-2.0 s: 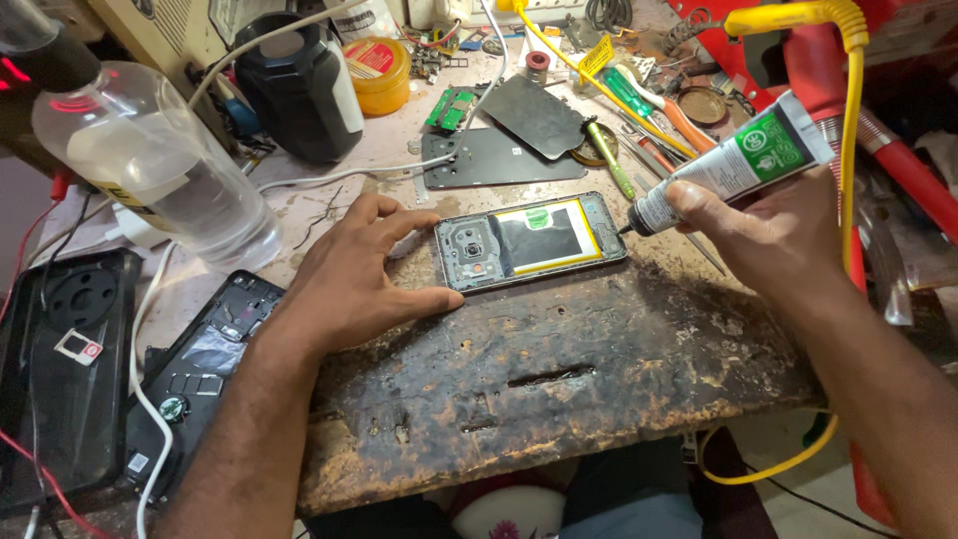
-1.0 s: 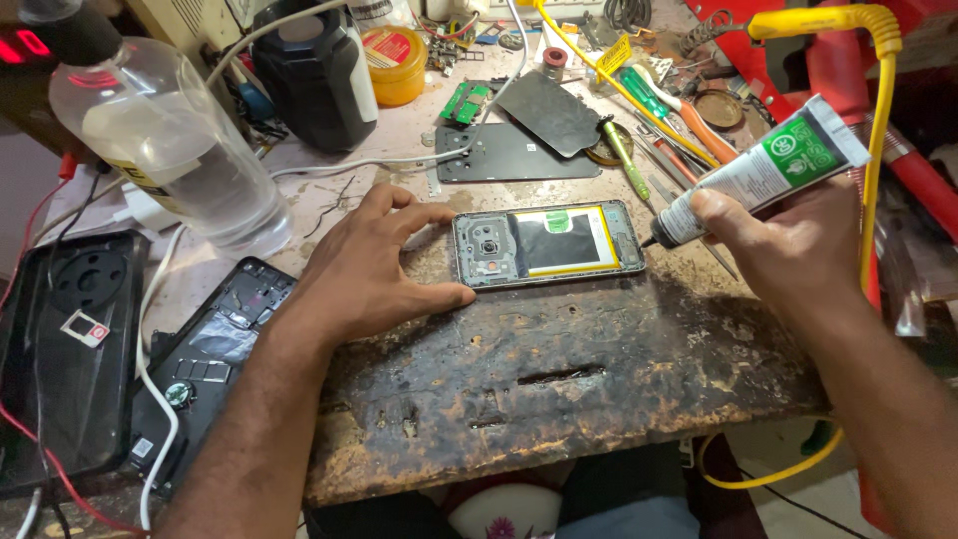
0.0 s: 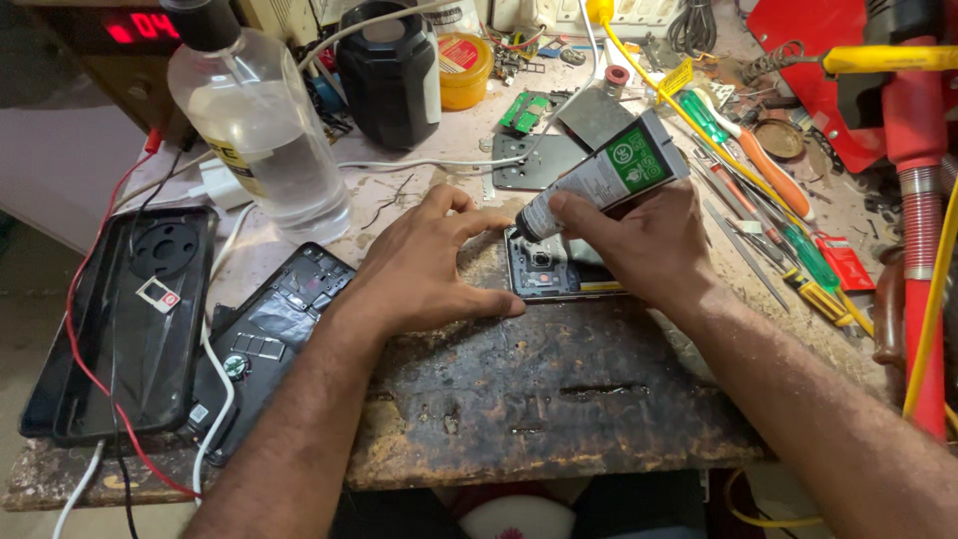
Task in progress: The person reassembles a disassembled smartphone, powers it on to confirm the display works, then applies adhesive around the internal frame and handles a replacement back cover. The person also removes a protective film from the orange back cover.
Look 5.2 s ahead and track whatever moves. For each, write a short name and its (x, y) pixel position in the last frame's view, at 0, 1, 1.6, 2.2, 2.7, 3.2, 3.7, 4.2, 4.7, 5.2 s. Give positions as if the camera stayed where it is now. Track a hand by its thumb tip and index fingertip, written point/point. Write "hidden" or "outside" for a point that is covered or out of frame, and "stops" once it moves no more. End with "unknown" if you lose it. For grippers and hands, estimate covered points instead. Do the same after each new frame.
glue tube with green label: (602, 178) (616, 221) (728, 143) (748, 140) (742, 140) (741, 142) (735, 142) (736, 141) (739, 139) (734, 151)
smartphone body: (584, 269) (579, 280) (606, 244) stops
left hand: (517, 319)/(506, 223) (512, 322)/(498, 225) (476, 149)/(485, 94) (562, 130)/(580, 115) (569, 136)/(582, 123) (584, 124)/(571, 138) (584, 124)/(562, 137) (587, 129)/(563, 141) (581, 132)/(557, 141) (610, 144)/(601, 121)
right hand: (558, 205)/(570, 205) (569, 247)/(578, 242) (792, 136)/(731, 106) (790, 135)/(742, 119) (832, 128)/(744, 127) (829, 129)/(743, 128) (820, 127)/(735, 130) (811, 132)/(734, 130) (796, 142)/(741, 125) (770, 170)/(734, 140)

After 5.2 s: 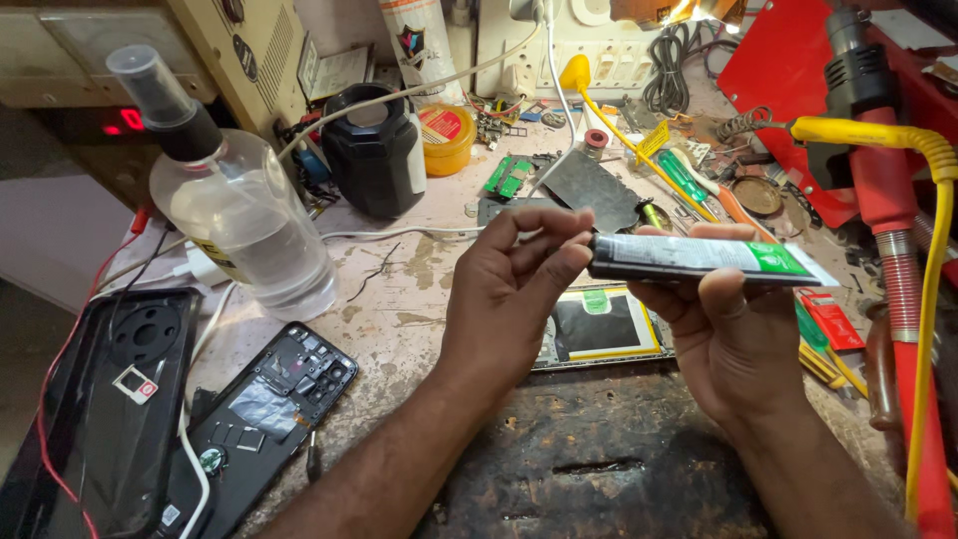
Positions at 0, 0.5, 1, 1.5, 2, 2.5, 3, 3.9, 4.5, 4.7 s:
glue tube with green label: (700, 259) (702, 254) (704, 255) (688, 267) (659, 255) (469, 112) (453, 185) (445, 199) stops
orange back cover with black inner side: (524, 207) (524, 207) (524, 207) (524, 207) (524, 207) (524, 207) (537, 231) (640, 212) (555, 255) (564, 262)
left hand: (582, 250)/(573, 223) (583, 266)/(584, 227) (549, 243)/(561, 240) (566, 243)/(575, 287) (554, 234)/(542, 258) (406, 166)/(412, 185) (422, 199)/(399, 193) (558, 244)/(552, 203) (539, 243)/(533, 242) (551, 247)/(551, 240)
right hand: (737, 275)/(703, 237) (754, 264)/(704, 245) (747, 265)/(712, 242) (717, 280)/(698, 252) (754, 254)/(720, 239) (600, 219)/(623, 174) (562, 261)/(546, 209) (633, 186)/(637, 179) (569, 264)/(652, 128) (610, 239)/(623, 169)

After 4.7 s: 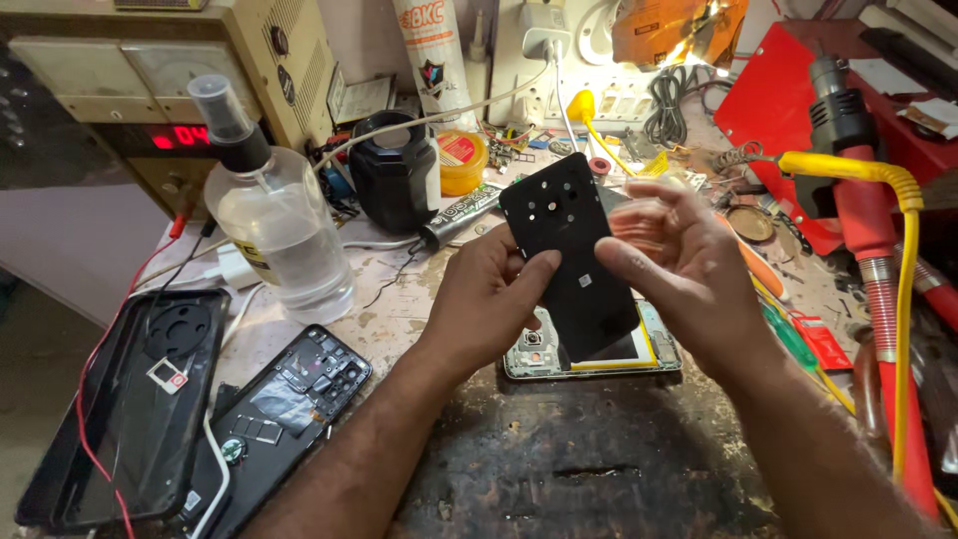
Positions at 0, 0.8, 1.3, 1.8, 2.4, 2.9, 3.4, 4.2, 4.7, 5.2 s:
smartphone body: (590, 364) (590, 364) (590, 364) (590, 364) (590, 364) (586, 340) (582, 262) (605, 325) (574, 291) (584, 275)
orange back cover with black inner side: (570, 258) (577, 271) (638, 212) (584, 334) (583, 338) (586, 336) (582, 262) (605, 326) (574, 292) (583, 276)
left hand: (557, 256)/(556, 251) (545, 245)/(548, 230) (489, 187)/(496, 175) (496, 260)/(481, 257) (500, 284)/(496, 281) (512, 274)/(496, 279) (540, 238)/(550, 227) (557, 237)/(583, 264) (539, 204)/(560, 221) (560, 179)/(570, 207)
right hand: (610, 249)/(622, 188) (677, 245)/(561, 273) (698, 270)/(630, 236) (627, 379)/(609, 269) (621, 383)/(605, 262) (624, 384)/(602, 259) (597, 335)/(650, 227) (640, 238)/(610, 229) (606, 190)/(579, 204) (611, 175)/(586, 188)

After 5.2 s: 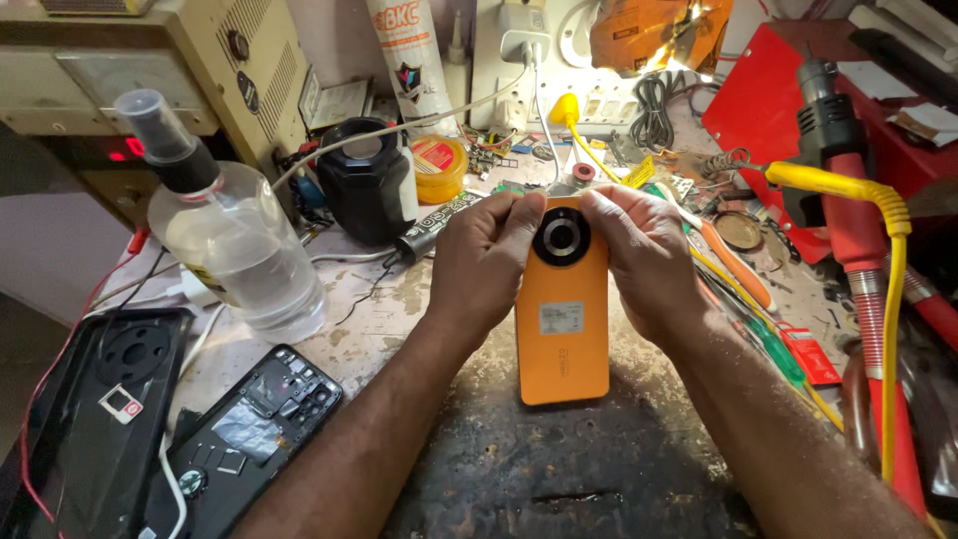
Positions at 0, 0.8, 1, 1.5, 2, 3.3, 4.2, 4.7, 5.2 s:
smartphone body: (561, 302) (567, 317) (560, 313) (548, 315) (548, 326) (558, 322) (513, 177) (522, 186) (514, 196)
orange back cover with black inner side: (561, 302) (568, 319) (560, 314) (549, 316) (549, 327) (556, 323) (512, 177) (521, 187) (512, 196)
left hand: (536, 198)/(549, 227) (547, 209)/(559, 233) (534, 206)/(550, 232) (531, 203)/(542, 232) (558, 214)/(557, 241) (569, 272)/(571, 262) (549, 223)/(532, 200) (547, 230)/(533, 198) (521, 214)/(513, 194)
right hand: (591, 194)/(565, 207) (584, 211)/(578, 228) (595, 207)/(576, 219) (606, 212)/(574, 213) (588, 226)/(584, 238) (599, 230)/(577, 225) (591, 222)/(579, 215) (596, 218)/(570, 225) (581, 230)/(573, 245)

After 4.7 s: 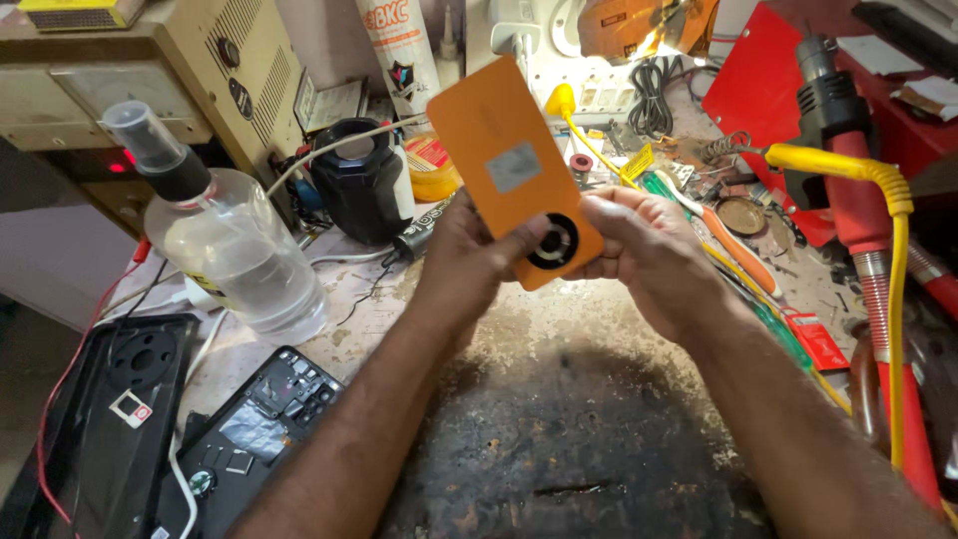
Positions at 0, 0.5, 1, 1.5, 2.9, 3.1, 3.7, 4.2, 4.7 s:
smartphone body: (513, 174) (505, 184) (517, 202) (526, 216) (522, 248) (517, 251) (519, 251) (534, 259) (541, 264)
orange back cover with black inner side: (513, 174) (505, 184) (517, 202) (526, 216) (522, 248) (517, 251) (519, 251) (534, 259) (541, 264)
left hand: (541, 218)/(526, 185) (514, 202)/(506, 181) (523, 203)/(528, 193) (538, 215)/(537, 207) (528, 211)/(532, 206) (522, 209)/(527, 201) (522, 205)/(524, 200) (540, 218)/(546, 211) (549, 229)/(554, 223)
right hand: (591, 203)/(565, 211) (576, 216)/(569, 231) (573, 223)/(568, 220) (576, 223)/(553, 208) (575, 206)/(560, 242) (601, 195)/(546, 218) (564, 219)/(532, 217) (597, 174)/(567, 238) (601, 206)/(577, 242)

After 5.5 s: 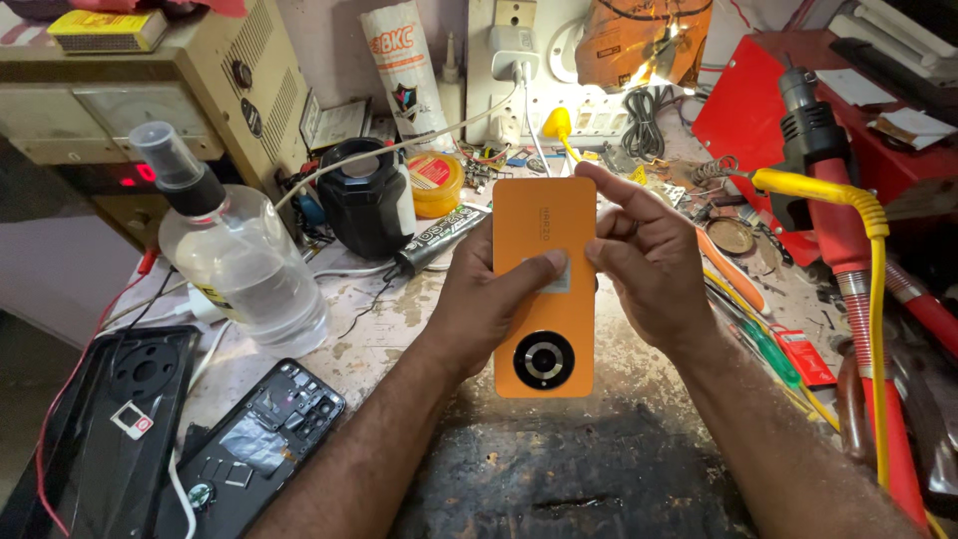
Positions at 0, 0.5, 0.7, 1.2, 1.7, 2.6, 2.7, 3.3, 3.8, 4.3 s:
smartphone body: (543, 286) (539, 291) (540, 296) (531, 296) (549, 311) stops
orange back cover with black inner side: (543, 286) (539, 291) (540, 296) (531, 296) (549, 311) stops
left hand: (556, 257)/(556, 225) (547, 236)/(560, 228) (552, 241)/(564, 226) (546, 244)/(551, 227) (568, 266)/(575, 254) (568, 271)/(564, 253) (565, 268)/(563, 251) (564, 260)/(570, 242) (568, 266)/(577, 250) (566, 263)/(569, 249)
right hand: (592, 247)/(586, 175) (587, 240)/(577, 183) (591, 231)/(577, 184) (581, 239)/(569, 183) (623, 208)/(594, 215) (617, 225)/(595, 215) (634, 222)/(592, 221) (603, 223)/(580, 207) (616, 229)/(591, 214) (613, 215)/(582, 210)

